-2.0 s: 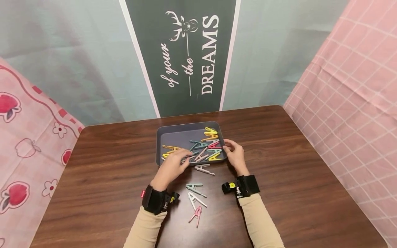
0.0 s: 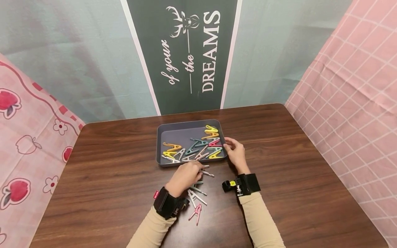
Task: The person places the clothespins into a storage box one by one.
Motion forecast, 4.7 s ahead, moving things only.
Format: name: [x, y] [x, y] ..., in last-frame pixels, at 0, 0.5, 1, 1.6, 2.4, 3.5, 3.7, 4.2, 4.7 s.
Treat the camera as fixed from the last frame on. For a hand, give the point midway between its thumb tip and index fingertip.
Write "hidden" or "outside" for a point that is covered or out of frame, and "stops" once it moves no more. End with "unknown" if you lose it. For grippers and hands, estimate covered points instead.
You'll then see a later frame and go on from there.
pale pinkish-gray clothespin: [205, 171] [205, 171] [206, 172] [205, 172] [202, 165] [182, 147] [181, 145] [176, 141] [173, 139]
left hand: [206, 172] [205, 173] [204, 173] [205, 172] [203, 166] [184, 149] [183, 147] [177, 141] [173, 138]

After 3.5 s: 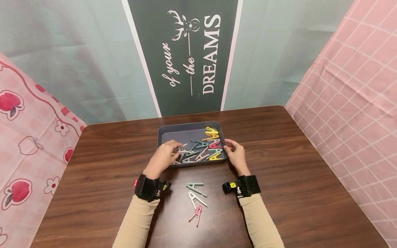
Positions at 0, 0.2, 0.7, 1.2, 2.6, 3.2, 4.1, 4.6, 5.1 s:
pale pinkish-gray clothespin: [182, 149] [181, 147] [177, 142] [174, 140] [173, 145] stops
left hand: [185, 150] [183, 148] [178, 142] [174, 140] [172, 144] [172, 146] [188, 156] [194, 163] [203, 174]

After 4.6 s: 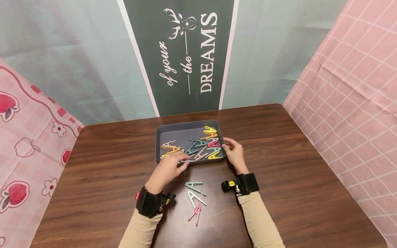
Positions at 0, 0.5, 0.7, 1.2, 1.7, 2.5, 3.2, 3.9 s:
mint green clothespin: [194, 187] [194, 187] [194, 187] [196, 187] [197, 183] [197, 183] [197, 179] [191, 169]
left hand: [193, 162] [201, 173] [202, 179] [201, 183] [200, 180] [201, 185] [199, 181] [194, 170]

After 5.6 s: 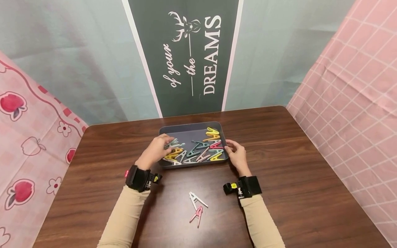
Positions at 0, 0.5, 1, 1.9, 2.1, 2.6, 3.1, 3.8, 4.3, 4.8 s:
left hand: [176, 145] [174, 139] [173, 139] [172, 139] [172, 139] [173, 140] [172, 141] [173, 143] [178, 147] [181, 153]

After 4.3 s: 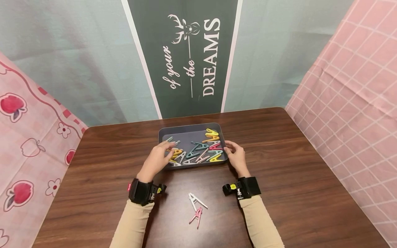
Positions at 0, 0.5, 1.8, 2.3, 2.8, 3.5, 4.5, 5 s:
white clothespin: [196, 201] [196, 201] [196, 201] [196, 201] [197, 202] [200, 195] [201, 193] [199, 182]
left hand: [178, 148] [181, 153] [194, 170] [198, 187] [201, 200] [201, 197] [203, 197] [203, 186]

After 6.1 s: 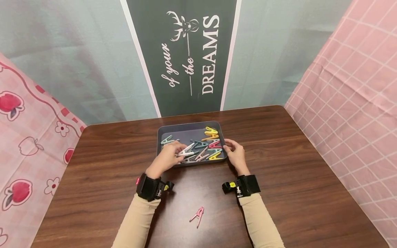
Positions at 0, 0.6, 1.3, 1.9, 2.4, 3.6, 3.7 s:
white clothespin: [185, 151] [183, 142] stops
left hand: [189, 154] [185, 145] [183, 141] [184, 143] [185, 144] [193, 150] [194, 153]

